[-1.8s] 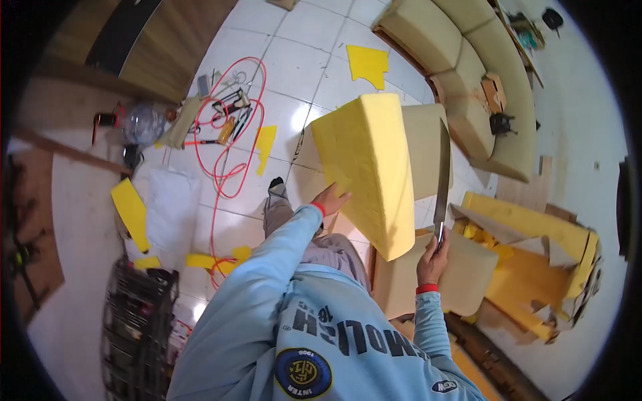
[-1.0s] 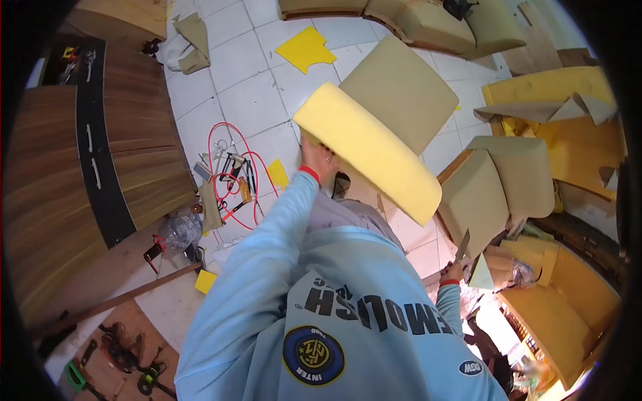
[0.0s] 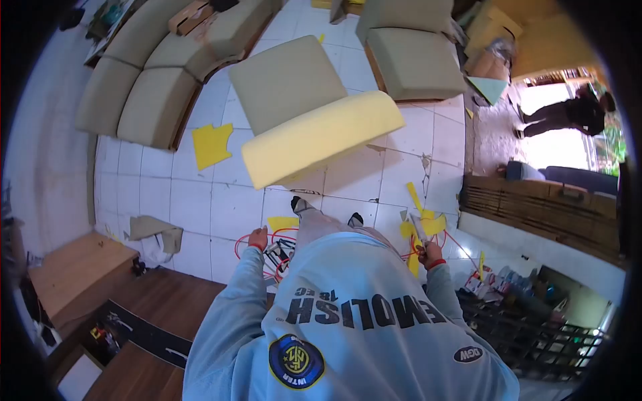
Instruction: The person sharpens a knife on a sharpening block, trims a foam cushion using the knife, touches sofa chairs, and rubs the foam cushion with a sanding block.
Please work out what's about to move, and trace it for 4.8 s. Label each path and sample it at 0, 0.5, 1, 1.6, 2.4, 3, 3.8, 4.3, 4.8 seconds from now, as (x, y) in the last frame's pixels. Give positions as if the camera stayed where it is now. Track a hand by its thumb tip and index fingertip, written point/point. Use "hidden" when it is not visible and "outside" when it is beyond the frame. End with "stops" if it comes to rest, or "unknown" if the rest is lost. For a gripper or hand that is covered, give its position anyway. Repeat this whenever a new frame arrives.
long-bladed knife: (418, 231) (425, 255) (395, 266) (366, 296) (374, 280) (376, 272) (444, 226) stops
left hand: (266, 226)/(261, 230) (304, 212)/(281, 189) (266, 184)/(264, 154) (276, 183)/(278, 151) (298, 177)/(299, 163) (294, 179)/(301, 149) (294, 229)/(292, 221) (297, 207)/(295, 202) (376, 252)/(369, 246)
right hand: (425, 242)/(422, 242) (434, 269)/(431, 265) (401, 284)/(408, 277) (371, 307)/(376, 304) (378, 295)/(385, 291) (382, 288)/(384, 282) (413, 270)/(415, 269) (428, 255)/(431, 252) (455, 267)/(456, 265)

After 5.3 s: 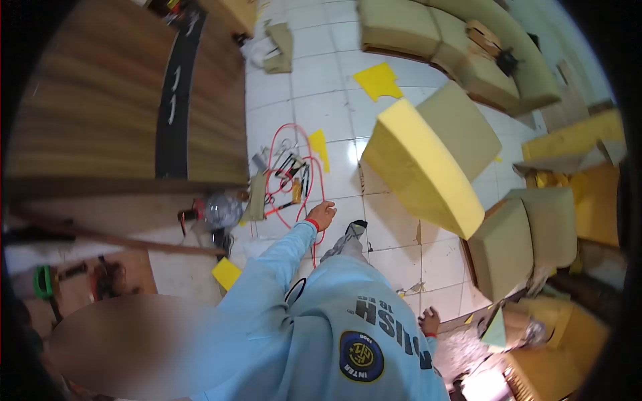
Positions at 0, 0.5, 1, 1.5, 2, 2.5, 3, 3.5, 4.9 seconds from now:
left hand: (334, 212)/(331, 207) (304, 275)/(299, 274) (320, 269)/(316, 267) (288, 228)/(285, 225) (302, 141)/(302, 146) (292, 164)/(286, 159) (345, 222)/(345, 228) (337, 252)/(337, 255) (349, 323)/(352, 322)
right hand: (425, 310)/(430, 306) (522, 228)/(523, 212) unknown

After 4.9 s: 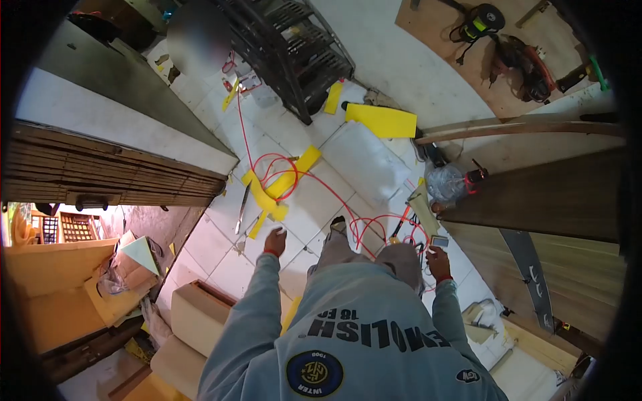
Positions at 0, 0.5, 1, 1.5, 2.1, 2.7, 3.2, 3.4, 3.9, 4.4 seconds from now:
left hand: (286, 232)/(282, 229) (284, 266)/(280, 262) (283, 224)/(281, 222) (323, 208)/(318, 204) (319, 171)/(314, 168) (321, 183)/(323, 179) (326, 153)/(321, 152) (340, 149)/(340, 149) (394, 128)/(392, 127) (353, 169)/(349, 166)
right hand: (428, 254)/(430, 248) (422, 275)/(421, 272) (420, 249)/(421, 247) (450, 235)/(450, 233) (457, 188)/(458, 186) (457, 198)/(459, 197) (446, 225)/(446, 226) (454, 248)/(454, 249) (431, 261)/(431, 263) (425, 280)/(427, 281)

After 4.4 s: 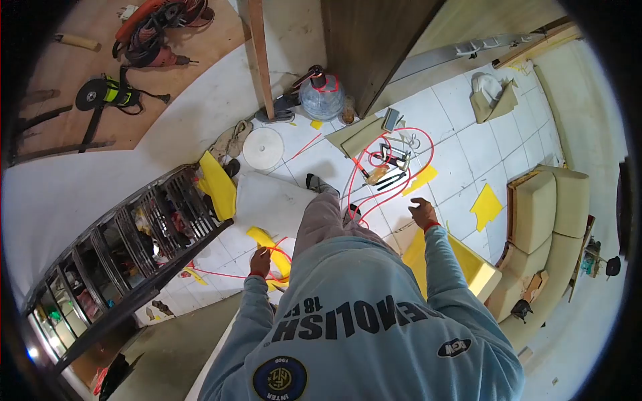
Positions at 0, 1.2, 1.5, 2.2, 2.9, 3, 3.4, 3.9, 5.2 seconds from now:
left hand: (268, 250)/(266, 248) (283, 308)/(283, 304) (279, 298)/(277, 295) (253, 236)/(250, 232) (317, 276)/(311, 272) (324, 273)/(319, 270) (382, 241)/(378, 237) (425, 339)/(437, 334) (451, 331)/(449, 320)
right hand: (409, 207)/(412, 201) (382, 218)/(383, 210) outside outside outside outside outside (413, 399)/(414, 395) (404, 383)/(402, 382)

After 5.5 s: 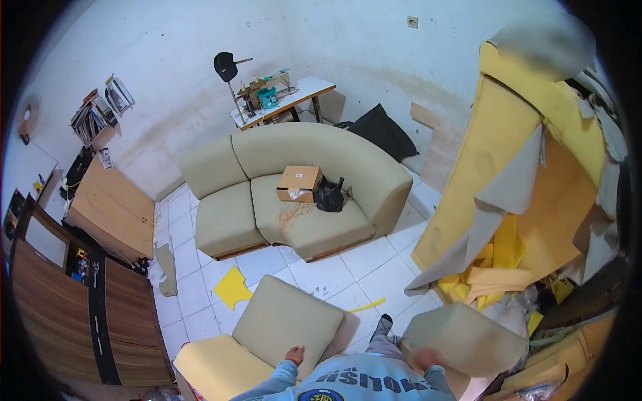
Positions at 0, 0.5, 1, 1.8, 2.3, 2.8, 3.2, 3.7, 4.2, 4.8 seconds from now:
left hand: (304, 349)/(297, 351) (336, 306)/(330, 307) (332, 224)/(327, 228) (376, 226)/(371, 233) (354, 171)/(350, 177) (335, 245)/(334, 253) (354, 214)/(351, 221) (357, 203)/(352, 211) (359, 218)/(355, 228) (357, 216)/(353, 225)
right hand: (415, 355)/(415, 355) (438, 288)/(438, 285) (416, 211)/(415, 213) (430, 166)/(430, 167) (426, 164)/(427, 166) (398, 162)/(402, 165) (401, 164)/(403, 166) (414, 159)/(415, 159) (403, 167)/(404, 171) (392, 157)/(394, 163)

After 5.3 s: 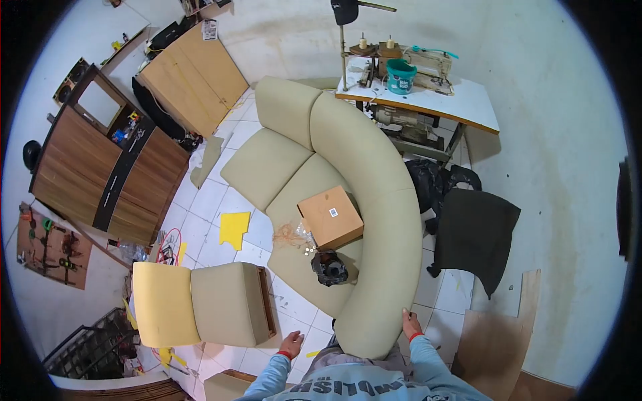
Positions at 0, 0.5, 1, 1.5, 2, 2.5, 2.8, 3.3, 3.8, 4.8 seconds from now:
left hand: (301, 336)/(298, 333) (315, 352)/(307, 350) (405, 315)/(379, 302) (405, 314)/(375, 299) (398, 311)/(368, 300) (415, 246)/(392, 263) (390, 189)/(377, 198) (382, 142)/(359, 149) (364, 123)/(340, 126) (367, 125)/(349, 125)
right hand: (404, 311)/(409, 313) (423, 297)/(422, 302) (449, 293)/(450, 292) (479, 263)/(479, 262) (451, 192)/(451, 191) (389, 126)/(385, 135) (375, 119)/(371, 132) (361, 111)/(358, 118) (381, 153)/(383, 156) (365, 165)/(365, 167)

